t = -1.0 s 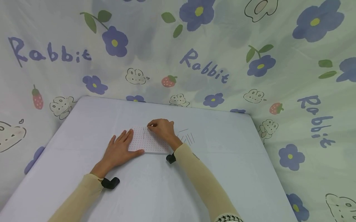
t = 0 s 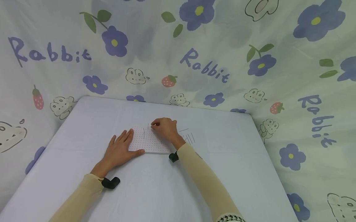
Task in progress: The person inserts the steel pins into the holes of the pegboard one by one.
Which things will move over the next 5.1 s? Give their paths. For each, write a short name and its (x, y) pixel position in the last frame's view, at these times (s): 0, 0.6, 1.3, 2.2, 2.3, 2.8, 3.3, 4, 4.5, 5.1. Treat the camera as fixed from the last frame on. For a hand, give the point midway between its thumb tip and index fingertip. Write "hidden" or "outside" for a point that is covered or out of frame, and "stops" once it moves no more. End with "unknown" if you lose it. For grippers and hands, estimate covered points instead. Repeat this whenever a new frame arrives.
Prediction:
right hand: (145, 126) (165, 123) (179, 128) (188, 136) stops

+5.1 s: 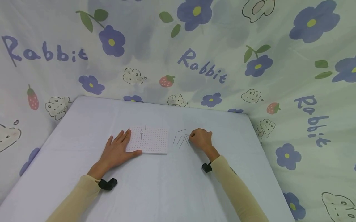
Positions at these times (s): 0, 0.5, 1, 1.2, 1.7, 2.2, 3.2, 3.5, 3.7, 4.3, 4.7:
thin steel pin: (190, 136) (190, 135) (185, 132) (179, 130) (164, 129) (158, 127) (150, 129) (147, 130) (146, 130) stops
right hand: (185, 138) (185, 138) (179, 133) (174, 131) (159, 128) (153, 128) (144, 128) (141, 129) (140, 131) (138, 132) (138, 133)

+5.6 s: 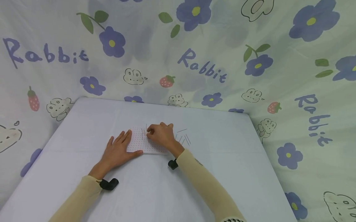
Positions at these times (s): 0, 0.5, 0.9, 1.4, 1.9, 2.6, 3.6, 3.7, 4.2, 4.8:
right hand: (141, 134) (152, 130) (164, 126) (176, 128) (177, 130) stops

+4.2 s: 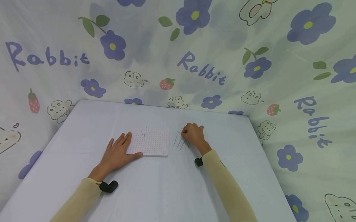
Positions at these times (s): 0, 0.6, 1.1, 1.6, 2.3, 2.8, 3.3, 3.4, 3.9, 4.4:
thin steel pin: (181, 133) (181, 133) (181, 133) (175, 130) (166, 127) (164, 126) (163, 124) (163, 124) (161, 126) (159, 127)
right hand: (176, 135) (177, 135) (177, 134) (170, 131) (161, 128) (159, 127) (157, 126) (157, 126) (155, 127) (152, 127)

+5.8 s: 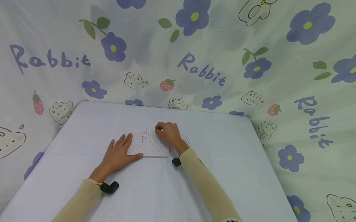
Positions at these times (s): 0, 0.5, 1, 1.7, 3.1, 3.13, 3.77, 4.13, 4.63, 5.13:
right hand: (149, 130) (149, 131) (149, 130) (156, 130) (183, 139) stops

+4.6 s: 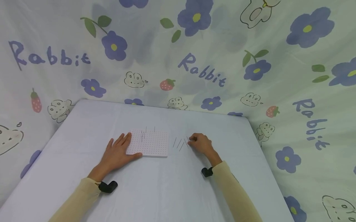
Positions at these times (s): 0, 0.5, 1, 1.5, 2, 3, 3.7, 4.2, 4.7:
thin steel pin: (187, 141) (188, 140) (188, 139) (188, 139) (189, 139) (182, 133) (173, 131) (162, 130) (158, 132)
right hand: (183, 141) (182, 142) (183, 141) (183, 141) (183, 142) (177, 135) (167, 133) (157, 132) (152, 133)

